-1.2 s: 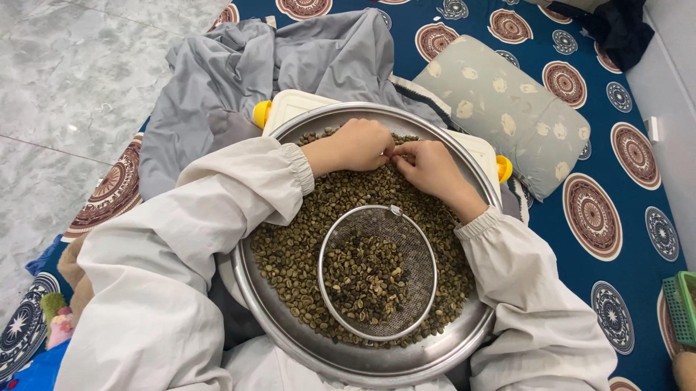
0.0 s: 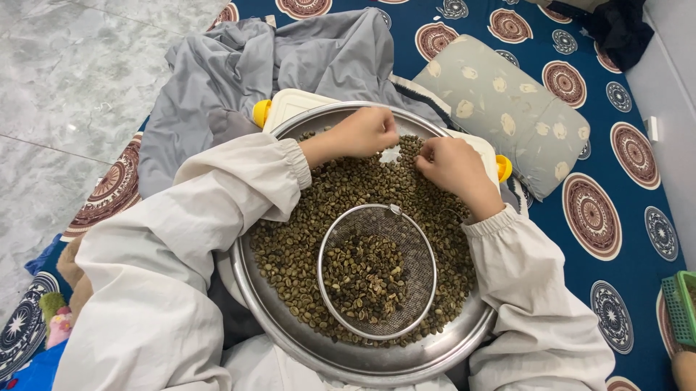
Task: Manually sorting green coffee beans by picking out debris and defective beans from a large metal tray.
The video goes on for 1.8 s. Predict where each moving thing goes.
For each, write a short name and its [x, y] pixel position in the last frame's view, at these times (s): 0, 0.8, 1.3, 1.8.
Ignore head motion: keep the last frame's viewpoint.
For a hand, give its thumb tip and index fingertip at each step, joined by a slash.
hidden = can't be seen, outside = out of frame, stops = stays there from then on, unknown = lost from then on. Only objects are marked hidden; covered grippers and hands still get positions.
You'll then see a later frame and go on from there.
green coffee bean: hidden [409, 166] [393, 164] hidden
left hand: [392, 135]/[387, 137] [390, 142]/[394, 148] [387, 160]/[389, 160] [381, 149]/[382, 149]
right hand: [421, 161]/[425, 161] [416, 168]/[413, 163] [404, 170]/[401, 165] [420, 139]/[414, 144]

